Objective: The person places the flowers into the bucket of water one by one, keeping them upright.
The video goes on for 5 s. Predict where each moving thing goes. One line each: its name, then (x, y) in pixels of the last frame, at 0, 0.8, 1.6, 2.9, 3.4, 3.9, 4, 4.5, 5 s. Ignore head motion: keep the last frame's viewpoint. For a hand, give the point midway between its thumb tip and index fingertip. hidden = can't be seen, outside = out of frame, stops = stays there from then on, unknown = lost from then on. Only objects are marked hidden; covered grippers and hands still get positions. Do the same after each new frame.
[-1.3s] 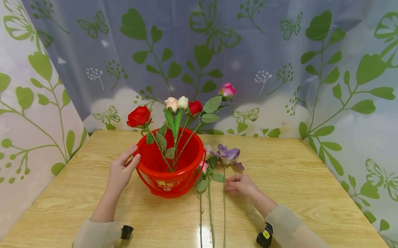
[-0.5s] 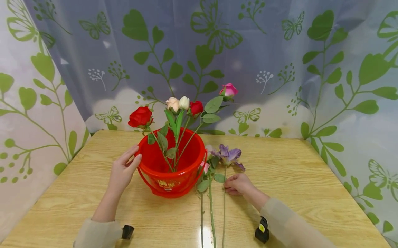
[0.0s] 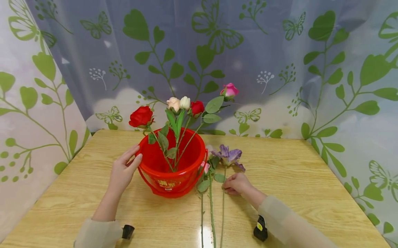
purple iris flower: (224, 185) (226, 182) (232, 171) (232, 161) (230, 155) (229, 150) (229, 148) (227, 125) (226, 105)
right hand: (222, 182) (225, 179) (229, 170) (229, 163) (227, 160) (226, 153) (226, 151) (224, 131) (222, 111)

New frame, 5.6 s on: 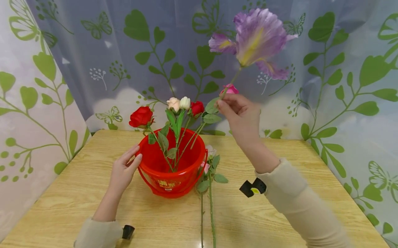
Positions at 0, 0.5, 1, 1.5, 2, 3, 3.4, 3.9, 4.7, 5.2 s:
purple iris flower: (223, 96) (206, 114) (195, 129) (190, 137) (186, 139) (172, 137) stops
right hand: (217, 103) (203, 119) (193, 133) (188, 142) (186, 143) (182, 140) (187, 138) (197, 146) (208, 165) (208, 178)

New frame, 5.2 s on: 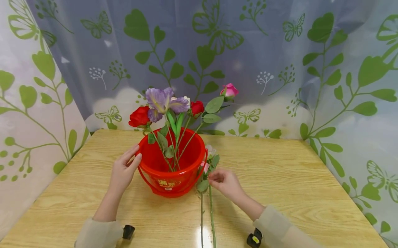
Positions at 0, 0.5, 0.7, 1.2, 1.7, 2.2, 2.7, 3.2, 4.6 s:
large white rose with leafy stem: (210, 183) (210, 183) (210, 183) (210, 183) (210, 183) (212, 181) (218, 177) (223, 172) (229, 149)
right hand: (208, 177) (211, 184) (211, 186) (210, 185) (209, 186) (211, 182) (216, 178) (222, 173) (224, 152)

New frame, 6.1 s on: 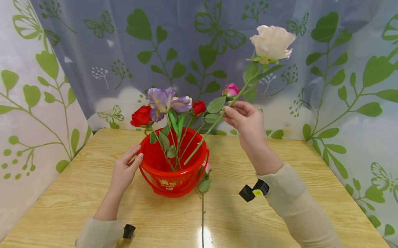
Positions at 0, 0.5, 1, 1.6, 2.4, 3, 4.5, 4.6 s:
large white rose with leafy stem: (229, 105) (216, 117) (206, 128) (199, 137) (197, 138) (195, 136) stops
right hand: (224, 108) (213, 119) (204, 130) (197, 140) (196, 140) (195, 139) (207, 156) (208, 159)

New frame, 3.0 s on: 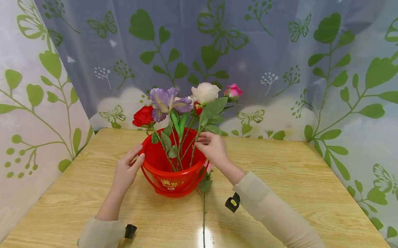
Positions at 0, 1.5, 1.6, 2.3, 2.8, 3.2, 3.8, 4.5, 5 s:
right hand: (197, 139) (208, 156) (209, 159) (209, 187) (209, 199) (208, 204) (203, 203) (202, 204) (206, 199)

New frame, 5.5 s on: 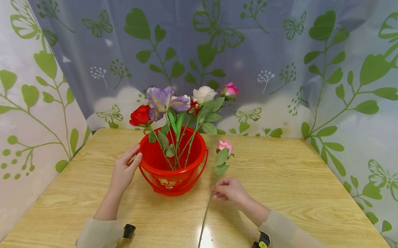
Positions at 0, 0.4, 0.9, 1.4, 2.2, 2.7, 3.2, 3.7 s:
light pink rose with thin stem: (215, 185) (217, 176) (221, 160) (224, 138) (220, 119) (203, 128) (194, 132) (191, 136)
right hand: (212, 185) (216, 177) (218, 163) (222, 139) (217, 120) (201, 131) (193, 136) (190, 138)

